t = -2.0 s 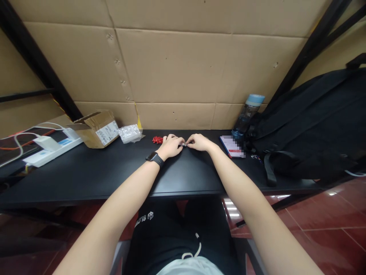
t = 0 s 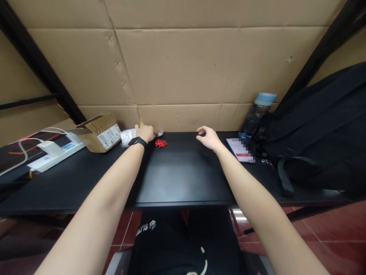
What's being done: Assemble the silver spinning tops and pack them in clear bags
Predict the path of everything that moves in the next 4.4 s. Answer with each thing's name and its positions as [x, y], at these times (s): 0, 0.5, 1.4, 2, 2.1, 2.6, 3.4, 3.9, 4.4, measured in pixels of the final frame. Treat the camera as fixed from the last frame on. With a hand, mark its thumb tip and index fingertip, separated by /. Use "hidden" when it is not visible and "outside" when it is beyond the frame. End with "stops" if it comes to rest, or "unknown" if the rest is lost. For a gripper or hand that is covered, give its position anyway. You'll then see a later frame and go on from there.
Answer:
silver spinning top disc: hidden [207, 140] [193, 139] [188, 142] [187, 141] [184, 139] [187, 143] stops
left hand: [157, 134]/[155, 135] [165, 142]/[164, 143] [176, 141]/[177, 142] [179, 141]/[180, 141] [180, 142]/[181, 141] [179, 140]/[181, 139] [176, 158]/[170, 158] [177, 149]/[175, 146] [178, 142]/[179, 142]
right hand: [198, 137]/[197, 132] [206, 145]/[203, 138] [193, 146]/[190, 137] [184, 147]/[185, 137] [184, 147]/[184, 137] [183, 148]/[183, 135] [183, 149]/[183, 139] stops

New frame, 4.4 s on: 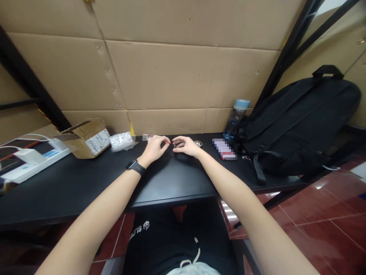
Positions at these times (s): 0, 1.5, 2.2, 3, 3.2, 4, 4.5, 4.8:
silver spinning top disc: [175, 144] [173, 144] [172, 145] [176, 145] [176, 146] [176, 150] stops
red plastic stem: [170, 143] [171, 143] [170, 144] [174, 145] [173, 145] [176, 147] stops
left hand: [168, 145]/[170, 145] [172, 146]/[171, 146] [170, 146]/[171, 148] [172, 146]/[172, 147] [172, 146]/[172, 147] [175, 148]/[176, 147] [160, 141]/[166, 138] [150, 143]/[151, 142]
right hand: [173, 152]/[172, 142] [174, 152]/[173, 140] [173, 153]/[171, 142] [173, 144]/[173, 146] [174, 146]/[173, 147] [179, 148]/[178, 149] [181, 148]/[180, 149] [187, 146]/[187, 142]

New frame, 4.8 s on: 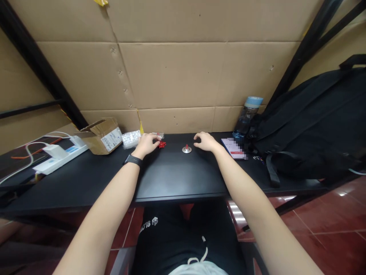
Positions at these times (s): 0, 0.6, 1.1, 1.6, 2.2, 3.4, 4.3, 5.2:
silver spinning top disc: hidden [204, 142] [205, 141] [198, 139] [190, 140] [182, 143] [182, 143] [182, 151]
red plastic stem: hidden [159, 143] [164, 141] [172, 141] [179, 142] [179, 143] [179, 143] [182, 148]
left hand: [158, 141]/[160, 141] [160, 147]/[159, 146] [163, 142]/[162, 143] [169, 142]/[173, 142] [178, 143]/[179, 143] [180, 144]/[180, 145] [181, 143]/[179, 145] [182, 151]/[183, 150]
right hand: [195, 144]/[194, 141] [204, 145]/[202, 140] [204, 145]/[203, 137] [198, 145]/[195, 135] [191, 148]/[188, 138] [182, 151]/[179, 139] [181, 143]/[182, 144] [183, 147]/[184, 148]

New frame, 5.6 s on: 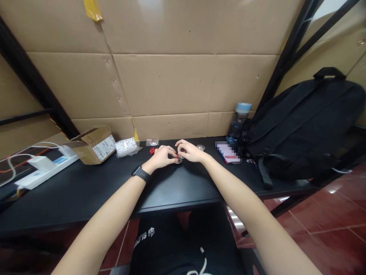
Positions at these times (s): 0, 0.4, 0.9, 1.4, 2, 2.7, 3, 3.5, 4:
silver spinning top disc: [181, 156] [181, 156] [181, 156] [181, 155] [181, 150] [177, 144] [176, 147] [176, 149] [179, 148]
silver spinning top disc: [178, 160] [177, 159] [175, 162] [174, 161] [174, 157] [172, 145] [174, 147] [175, 149] [178, 148]
red plastic stem: [177, 157] [177, 156] [174, 158] [173, 158] hidden hidden hidden hidden [175, 148]
left hand: [179, 161]/[178, 159] [176, 157]/[176, 158] [175, 158]/[174, 159] [173, 158]/[173, 161] [171, 155]/[175, 155] [169, 145]/[170, 147] [172, 146]/[172, 148] [173, 148]/[172, 150] [153, 143]/[153, 141]
right hand: [179, 154]/[180, 155] [178, 154]/[179, 155] [182, 153]/[180, 152] [184, 154]/[183, 155] [184, 149]/[183, 151] [181, 144]/[181, 146] [176, 146]/[179, 147] [177, 149]/[175, 143] [176, 151]/[175, 143]

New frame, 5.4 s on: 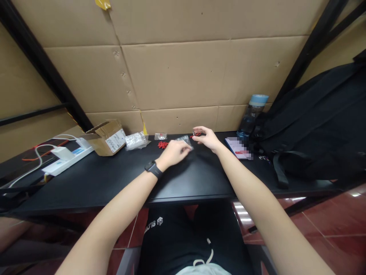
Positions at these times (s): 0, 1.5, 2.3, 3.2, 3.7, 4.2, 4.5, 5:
silver spinning top disc: [197, 133] [203, 147] [200, 148] hidden hidden hidden hidden hidden
silver spinning top disc: [196, 134] [202, 149] [198, 151] hidden hidden hidden hidden hidden
small clear plastic bag: [184, 141] [190, 150] [189, 150] [188, 152] [187, 151] [188, 149] [187, 146] [186, 145]
left hand: [188, 150]/[190, 151] [197, 164]/[200, 158] [196, 165]/[200, 159] [189, 165]/[195, 161] [184, 162]/[189, 160] [185, 154]/[184, 153] [183, 149]/[182, 150] [180, 147]/[181, 139]
right hand: [192, 138]/[193, 130] [204, 158]/[201, 151] [200, 156]/[198, 150] [189, 152]/[194, 145] [189, 151]/[191, 145] [193, 151]/[192, 149] stops

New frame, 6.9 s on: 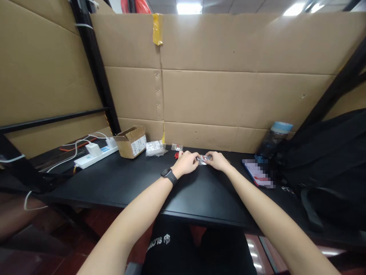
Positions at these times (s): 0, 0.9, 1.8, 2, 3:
small clear plastic bag: [203, 160] [191, 149] stops
silver spinning top disc: hidden hidden [223, 160] [218, 157] [204, 160]
red plastic stem: hidden hidden [192, 161] [193, 161] [201, 158]
left hand: [196, 161]/[199, 159] [186, 163]/[186, 163] [193, 163]/[194, 161] [194, 162]/[194, 162] [200, 160]/[200, 162]
right hand: [205, 162]/[205, 158] [211, 153]/[209, 150] [223, 164]/[222, 156] [218, 162]/[217, 154] [202, 167]/[204, 155]

